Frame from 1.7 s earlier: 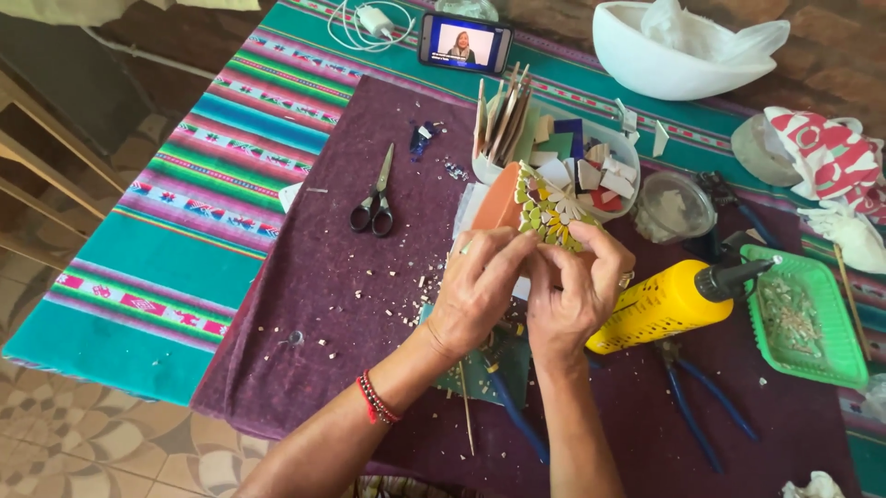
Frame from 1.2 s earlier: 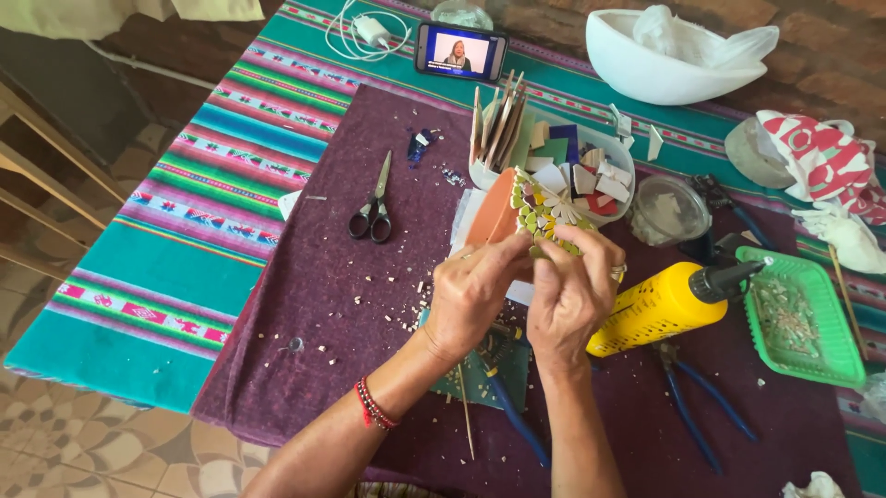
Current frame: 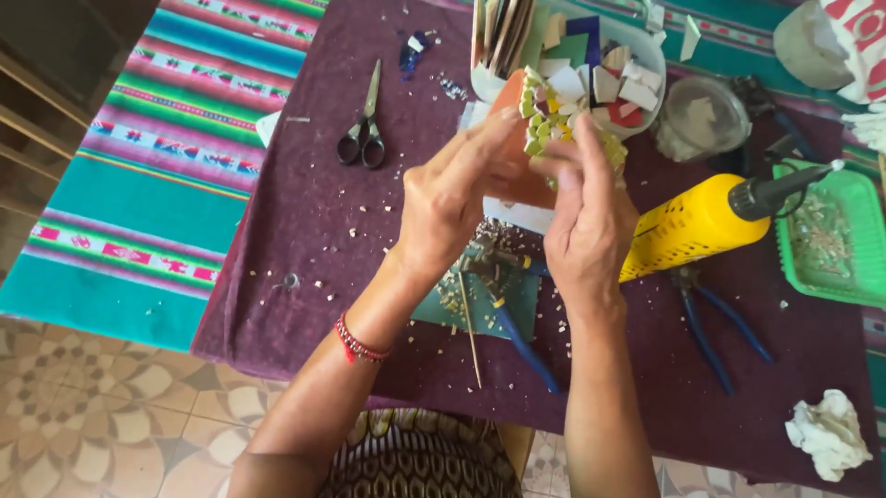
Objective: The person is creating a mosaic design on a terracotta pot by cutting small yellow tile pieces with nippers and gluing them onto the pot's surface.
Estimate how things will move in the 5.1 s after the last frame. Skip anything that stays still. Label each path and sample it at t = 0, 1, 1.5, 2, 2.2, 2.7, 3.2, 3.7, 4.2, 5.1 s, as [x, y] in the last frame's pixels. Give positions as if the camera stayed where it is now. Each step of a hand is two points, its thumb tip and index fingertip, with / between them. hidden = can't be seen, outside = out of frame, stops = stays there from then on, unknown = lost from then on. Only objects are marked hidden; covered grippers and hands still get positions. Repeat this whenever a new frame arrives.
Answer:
blue-handled tile nippers: [501, 297] [523, 285] [546, 279] [549, 275] [547, 274] [546, 275] [518, 282] [506, 287] [522, 273] [491, 291]
thin wooden skewer: [464, 297] [464, 297] [464, 297] [464, 297] [464, 297] [447, 288] stops
left hand: [475, 153]/[511, 118] [470, 208]/[487, 201] [472, 257]/[500, 271] [458, 220]/[469, 233] [485, 253]/[485, 249] [469, 239]/[474, 244] [479, 244]/[481, 244] [460, 212]/[464, 208] [485, 220]/[458, 170] [480, 219]/[497, 211]
right hand: [570, 167]/[581, 120] [493, 271]/[505, 229] [520, 260]/[555, 224] [522, 258]/[561, 244] [516, 259]/[558, 247] [519, 258]/[556, 247] [508, 260]/[541, 250] [496, 266]/[526, 252] [502, 256]/[541, 254] [464, 281]/[482, 226]

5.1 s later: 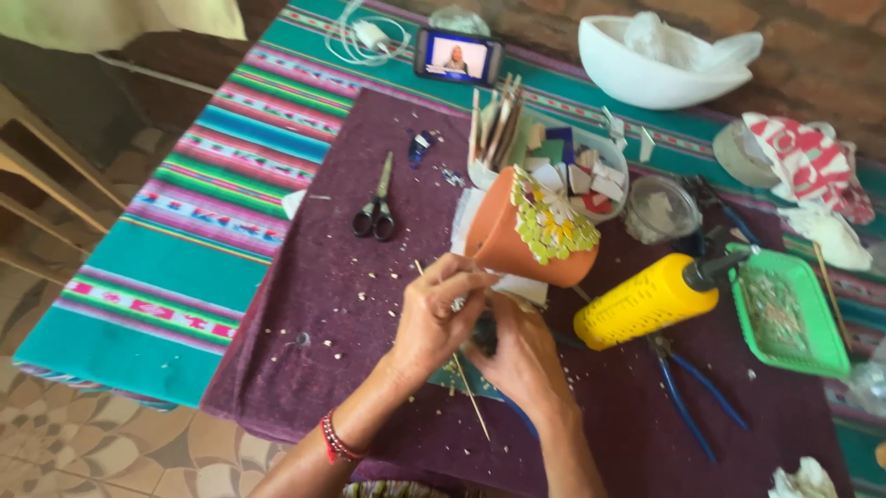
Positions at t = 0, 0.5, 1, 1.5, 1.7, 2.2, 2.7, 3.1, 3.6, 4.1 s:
blue-handled tile nippers: [493, 346] [498, 342] [530, 311] [551, 313] [552, 328] [537, 316] [524, 311] stops
small yellow tile piece: hidden [462, 289] [476, 270] [520, 357] [520, 376] [488, 281] [477, 269] [482, 277] stops
left hand: [482, 285]/[496, 279] [476, 283]/[486, 278] [474, 277]/[475, 257] [514, 355]/[526, 360] [512, 376]/[525, 375] [485, 290]/[489, 281] [471, 272]/[475, 264] [476, 280]/[482, 275] stops
right hand: [464, 343]/[481, 293] [482, 361]/[492, 314] [519, 328]/[517, 306] [519, 319]/[533, 276] [498, 361]/[548, 275] [517, 325]/[530, 298] [519, 336]/[535, 306] [523, 340]/[533, 303] stops

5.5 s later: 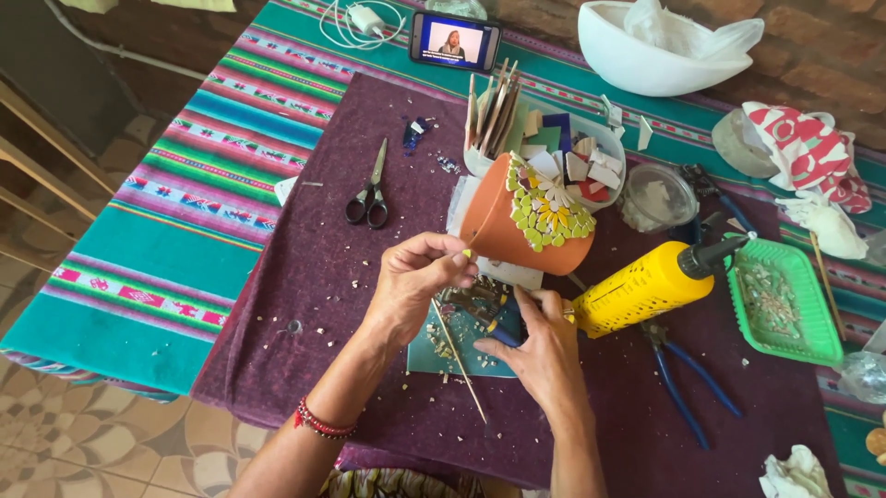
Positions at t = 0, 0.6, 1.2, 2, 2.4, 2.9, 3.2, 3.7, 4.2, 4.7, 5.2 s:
blue-handled tile nippers: [498, 315] [511, 310] [519, 305] [520, 306] [520, 306] [521, 308] [522, 306] [497, 318] [478, 343] stops
yellow glue bottle: [645, 288] [645, 288] [645, 288] [645, 288] [645, 288] [645, 288] [645, 288] [645, 288] [645, 288] [626, 261] [685, 273]
small yellow tile piece: [468, 253] [463, 258] [478, 269] [478, 271] [476, 273] [476, 274] [473, 271] [462, 247] [557, 314] [627, 322] [622, 256]
left hand: [463, 257]/[466, 251] [461, 260]/[464, 255] [471, 268]/[483, 263] [471, 269]/[481, 269] [471, 269]/[480, 270] [472, 272]/[481, 273] [468, 268]/[479, 265] [454, 247]/[471, 243] [551, 316]/[557, 303] [615, 327]/[631, 308] [609, 261]/[609, 237]
right hand: [475, 343]/[517, 285] [505, 329]/[522, 300] [517, 328]/[531, 300] [520, 329]/[530, 301] [519, 330]/[532, 301] [521, 331]/[534, 303] [517, 325]/[532, 312] [471, 340]/[506, 276] [602, 294]/[736, 313] [617, 288]/[670, 270] [624, 278]/[770, 288]

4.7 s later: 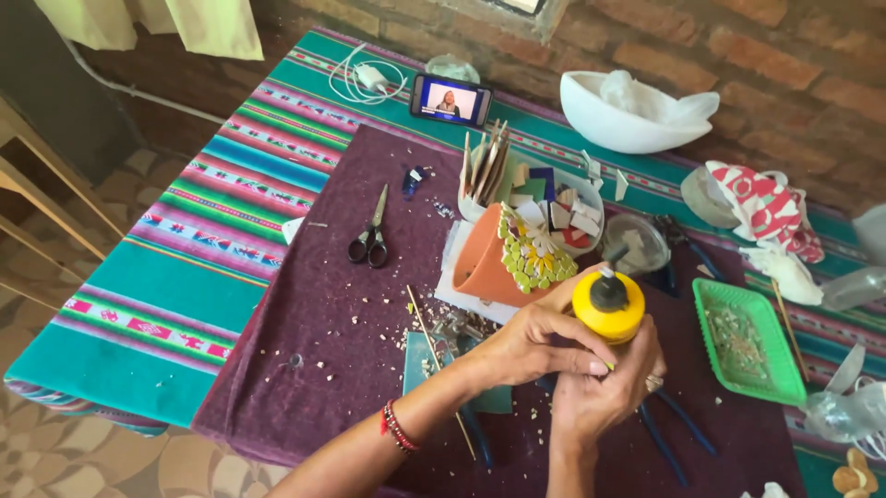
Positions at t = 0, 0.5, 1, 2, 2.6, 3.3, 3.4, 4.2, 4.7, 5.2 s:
yellow glue bottle: [608, 310] [659, 322] [703, 284] [674, 214] [660, 210] [658, 207] [658, 207] [727, 255] [625, 335] [613, 340]
small yellow tile piece: [609, 367] [600, 306] [548, 273] [500, 246] [491, 243] [491, 240] [491, 240] [498, 241] [503, 245] [599, 332]
left hand: [599, 371]/[612, 354] [593, 312]/[592, 292] [544, 286]/[549, 275] [497, 253]/[499, 250] [489, 251]/[492, 248] [490, 251]/[492, 249] [490, 250]/[493, 250] [496, 252]/[496, 249] [498, 254]/[498, 250] [594, 340]/[596, 336]
right hand: [601, 335]/[646, 320] [606, 327]/[730, 338] [605, 250]/[663, 207] [591, 204]/[676, 178] [585, 198]/[651, 172] [580, 193]/[639, 171] [581, 193]/[639, 171] [749, 254]/[775, 237] [647, 323]/[580, 295] [622, 331]/[590, 317]

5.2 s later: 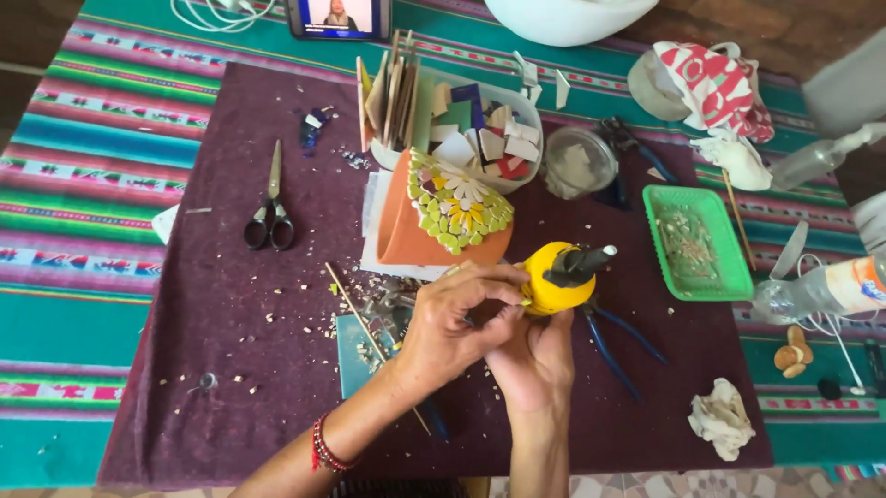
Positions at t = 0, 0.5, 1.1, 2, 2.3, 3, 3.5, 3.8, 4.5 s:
small yellow tile piece: [526, 302] [543, 312] [434, 245] [419, 205] stops
left hand: [524, 308]/[526, 302] [538, 318]/[539, 313] [434, 240]/[424, 240] [411, 207]/[406, 206] [412, 212]/[406, 209] [402, 218]/[404, 212] stops
right hand: [562, 273]/[527, 263] [572, 277]/[531, 270] [456, 295]/[460, 278] [430, 212]/[419, 198] [433, 217]/[415, 198] [441, 224]/[412, 200] [441, 224]/[418, 200] [440, 225]/[409, 200] [438, 225]/[410, 200]

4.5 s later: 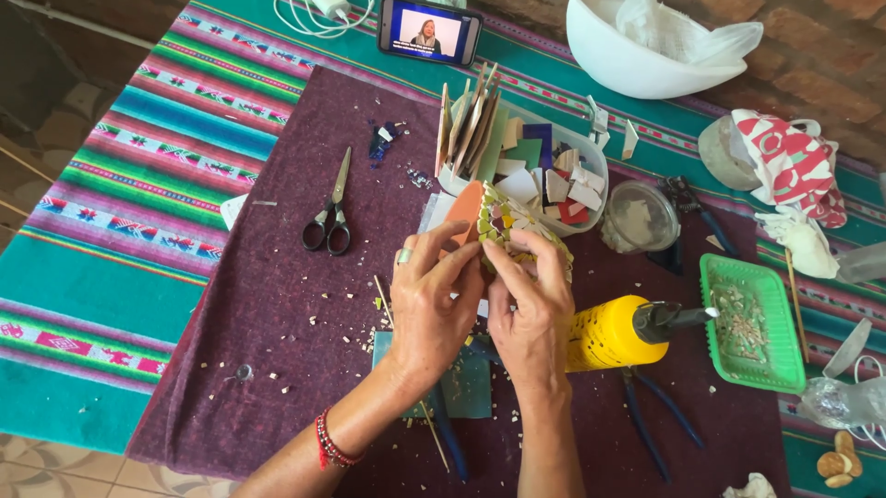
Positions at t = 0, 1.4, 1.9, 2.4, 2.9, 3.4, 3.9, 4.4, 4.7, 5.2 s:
left hand: [474, 257]/[480, 248] [473, 258]/[481, 247] [476, 258]/[485, 244] [473, 260]/[484, 246] [471, 262]/[487, 242] [459, 293]/[456, 247] [464, 296]/[478, 256] [477, 302]/[492, 257] [478, 299]/[495, 258] [483, 314]/[516, 280]
right hand: [505, 268]/[484, 240] [512, 274]/[491, 231] [512, 279]/[485, 239] [515, 278]/[497, 235] [515, 276]/[492, 223] [514, 311]/[579, 269] [532, 304]/[603, 280] [546, 318]/[628, 314] [534, 333]/[597, 322] [540, 344]/[610, 338]

